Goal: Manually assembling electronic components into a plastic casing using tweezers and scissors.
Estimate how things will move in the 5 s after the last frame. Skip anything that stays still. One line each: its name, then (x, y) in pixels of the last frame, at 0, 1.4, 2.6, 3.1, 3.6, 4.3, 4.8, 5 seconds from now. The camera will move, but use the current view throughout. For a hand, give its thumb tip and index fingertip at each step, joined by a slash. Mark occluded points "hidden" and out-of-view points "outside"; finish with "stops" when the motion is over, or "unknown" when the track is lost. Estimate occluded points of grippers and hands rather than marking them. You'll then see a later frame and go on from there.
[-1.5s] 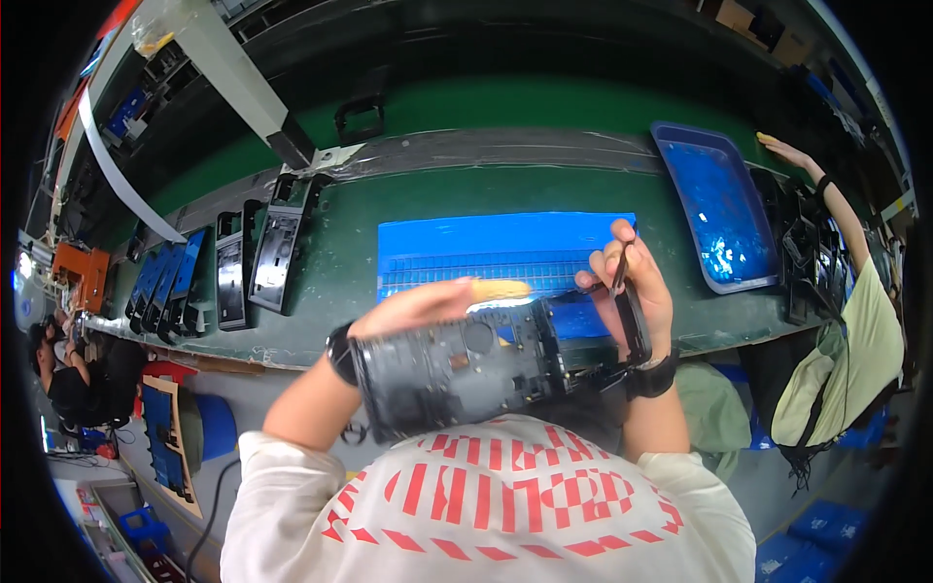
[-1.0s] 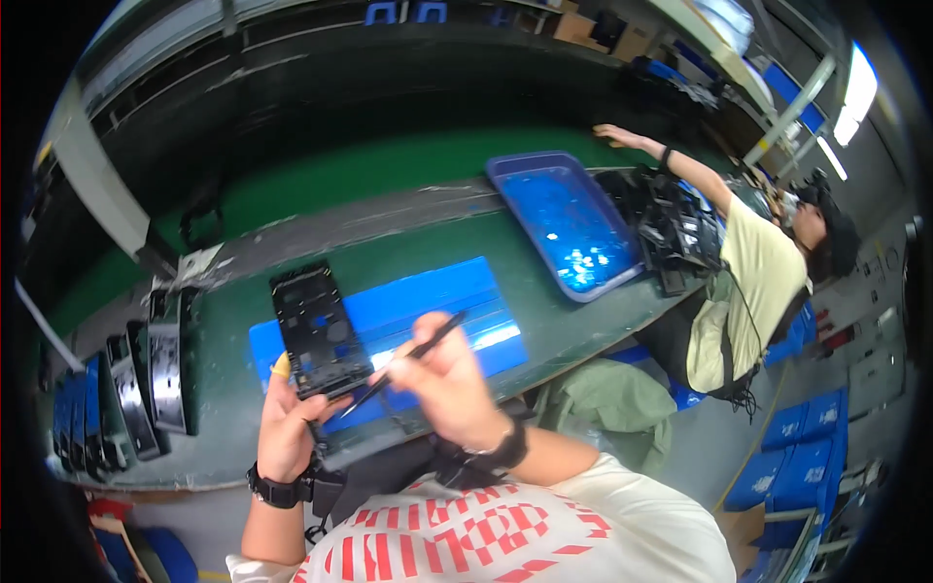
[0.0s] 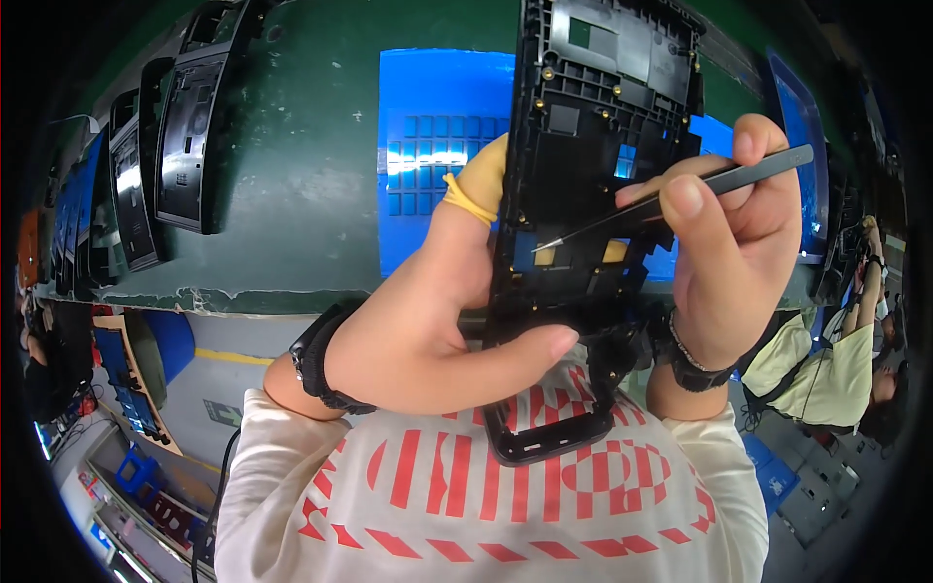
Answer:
black tweezers: (678, 197) (667, 198) (610, 212) (599, 222) (594, 223) (615, 245) (813, 220) (817, 265)
black plastic casing: (590, 211) (582, 218) (479, 317) (482, 320) (485, 321) (487, 325) (462, 306) (390, 250)
left hand: (549, 360)/(551, 133) (543, 340)/(545, 147) (441, 372)/(504, 300) (426, 371)/(489, 289) (448, 364)/(501, 303) (436, 376)/(516, 286) (425, 452)/(507, 283) (338, 451)/(363, 243)
right hand: (674, 176)/(718, 137) (662, 181)/(704, 142) (573, 238)/(645, 150) (557, 244)/(628, 168) (558, 246)/(624, 170) (584, 258)/(648, 185) (825, 226)/(832, 205) (819, 257)/(819, 263)

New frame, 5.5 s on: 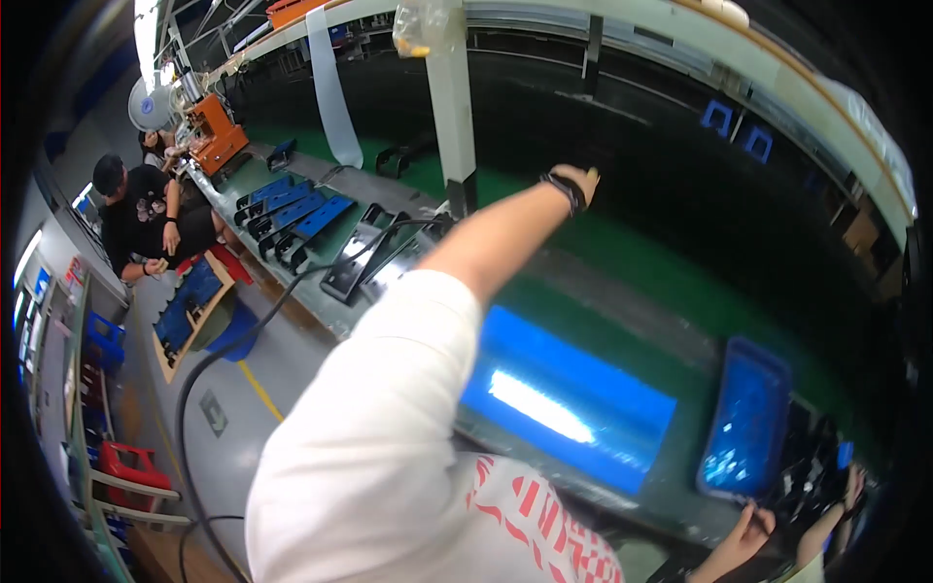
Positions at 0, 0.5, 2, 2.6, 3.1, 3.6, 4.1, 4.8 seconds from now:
black tweezers: (755, 510) (713, 358) (357, 141) (305, 240) (364, 201) (400, 168) (296, 262) (302, 314)
black plastic casing: (595, 157) hidden hidden (427, 133) stops
casing with blue film: (262, 195) (262, 195) (247, 134) (282, 98) stops
casing with blue film: (278, 203) (278, 203) (324, 129) (311, 110) (311, 110) (311, 110) (311, 110) hidden
casing with blue film: (293, 214) (293, 214) (293, 214) (293, 214) (293, 214) (294, 213) (323, 143) (407, 134)
casing with blue film: (315, 227) (315, 227) (315, 227) (305, 227) (345, 191) (388, 139) (380, 135) hidden
casing with blue film: (281, 153) (281, 153) (281, 153) (276, 144) (286, 127) (260, 92) stops
left hand: (584, 190)/(589, 172) (341, 194)/(348, 187) (244, 176)/(253, 168) (274, 172)/(275, 153) (296, 136)/(297, 128) (264, 213)/(278, 210) (318, 135)/(322, 136) (401, 140)/(406, 132)
right hand: (751, 507)/(757, 508) (717, 347)/(705, 363) (348, 148)/(350, 150) (298, 239)/(314, 236) (357, 209)/(354, 207) (391, 169)/(392, 177) (290, 258)/(286, 266) (294, 308)/(289, 317)

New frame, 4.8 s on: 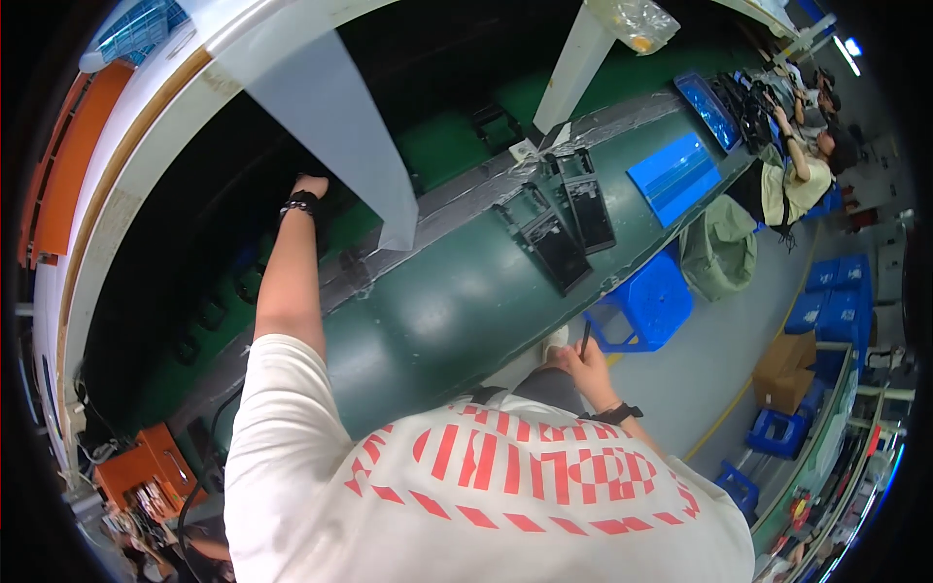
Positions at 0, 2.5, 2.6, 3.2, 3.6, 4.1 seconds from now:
black tweezers: (586, 338) (666, 158) (666, 156) (765, 181) (765, 192) (791, 200)
black plastic casing: (548, 240) (559, 241) (557, 243) (604, 239) (747, 231) (781, 238)
left hand: (321, 177)/(308, 168) (587, 264)/(543, 247) (591, 268)/(549, 248) (635, 249)/(603, 225) (739, 220)/(743, 224) (712, 257)/(708, 248)
right hand: (570, 349)/(579, 355) (665, 161)/(662, 158) (663, 162)/(660, 156) (772, 179)/(768, 172) (773, 187)/(766, 182) (797, 194)/(796, 190)

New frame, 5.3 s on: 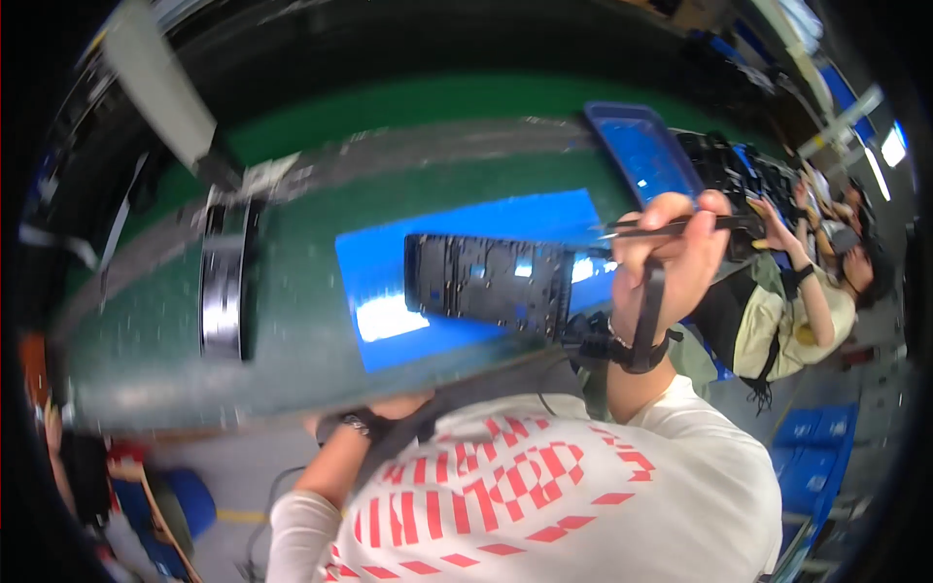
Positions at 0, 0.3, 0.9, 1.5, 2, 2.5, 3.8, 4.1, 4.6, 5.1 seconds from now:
black tweezers: (678, 227) (665, 350) (590, 296) (416, 226) (425, 228) (419, 218) (472, 215) (468, 217) (458, 219) (456, 225)
black plastic casing: (510, 287) (444, 331) (279, 203) (164, 264) (245, 269) (285, 244) (456, 274) (456, 274) (453, 280) (440, 357)
left hand: (418, 376)/(423, 360) (428, 441)/(441, 369) (278, 204)/(310, 178) (219, 233)/(234, 198) (207, 231)/(230, 194) (236, 207)/(272, 190) (436, 326)/(396, 204) (436, 325)/(395, 207) (418, 280)/(392, 212) (404, 299)/(426, 258)
right hand: (704, 219)/(701, 190) (733, 366)/(736, 323) (585, 302)/(593, 290) (407, 224)/(419, 214) (417, 224)/(430, 210) (409, 222)/(423, 204) (467, 189)/(488, 179) (463, 189)/(484, 179) (460, 192)/(475, 180) (456, 210)/(470, 174)

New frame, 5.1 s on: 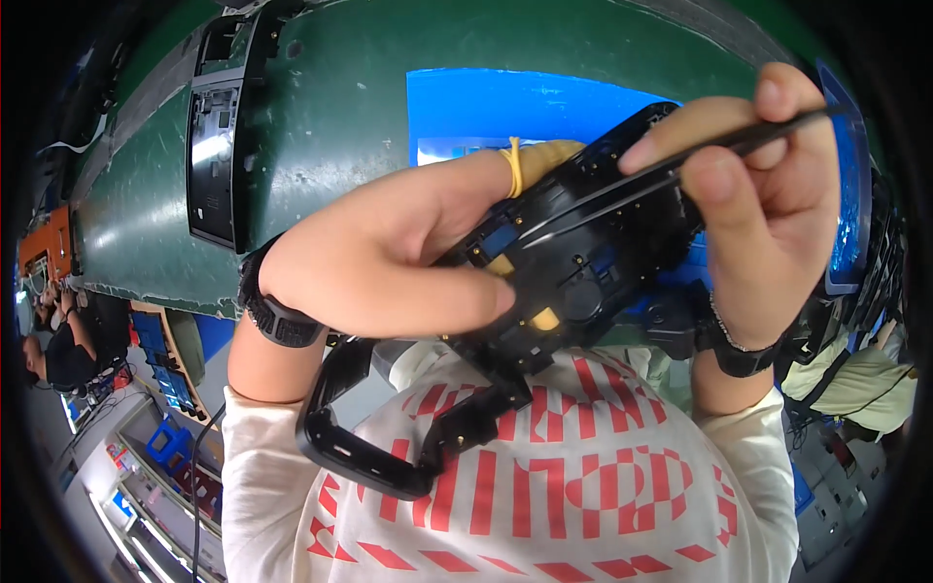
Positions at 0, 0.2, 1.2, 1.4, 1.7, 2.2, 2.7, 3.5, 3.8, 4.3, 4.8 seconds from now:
black tweezers: (678, 169) (652, 170) hidden (890, 219) (889, 230) (883, 361) (857, 329) (860, 166) (864, 230) (835, 182) (579, 107)
black plastic casing: (525, 284) (525, 291) (532, 289) (535, 283) outside outside outside outside outside hidden hidden
black plastic casing: (222, 143) (222, 143) (222, 143) (222, 143) (222, 143) (222, 143) (246, 155) (456, 28) (365, 24) (300, 76) (324, 104)
left hand: (510, 282)/(565, 163) (475, 335)/(561, 192) (436, 416)/(585, 223) (424, 440)/(592, 240) unknown
right hand: (706, 152)/(739, 80) (660, 163)/(700, 89) unknown

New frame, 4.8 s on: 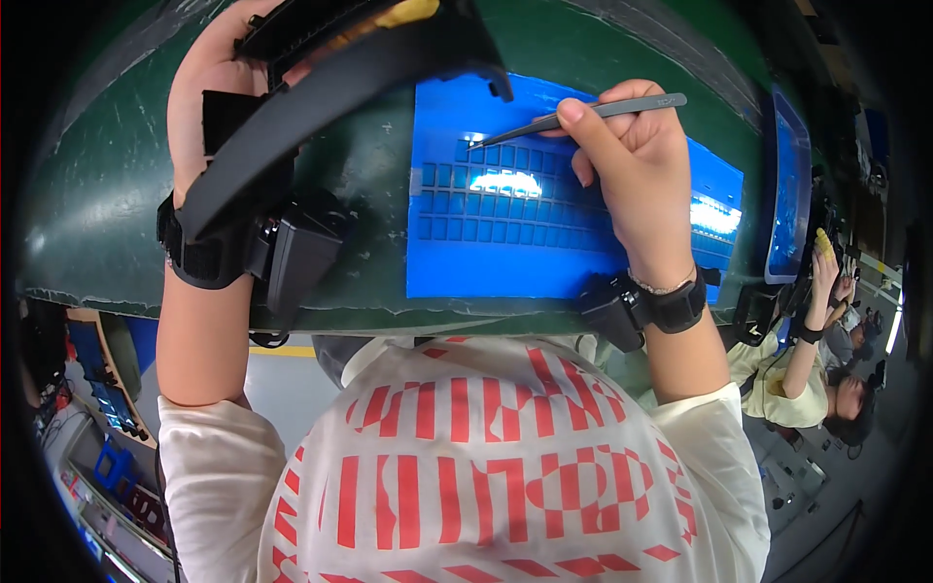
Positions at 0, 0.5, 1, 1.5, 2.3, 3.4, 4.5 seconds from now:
black tweezers: (577, 118) (656, 129) (642, 122) (630, 119) (608, 154) (838, 227) (769, 351)
black plastic casing: (328, 80) (553, 144) (553, 144) (548, 150) (472, 290) (500, 266) (760, 1)
left hand: (244, 54)/(289, 16) (536, 247)/(517, 54) (520, 274)/(534, 63) (518, 172)/(514, 69) (431, 311)/(496, 235) (446, 328)/(536, 198) unknown
right hand: (571, 107)/(601, 98) (696, 101)/(708, 87) (675, 90)/(694, 81) (662, 94)/(689, 84) (603, 154)/(656, 98) (847, 226)/(842, 202) (765, 338)/(766, 354)

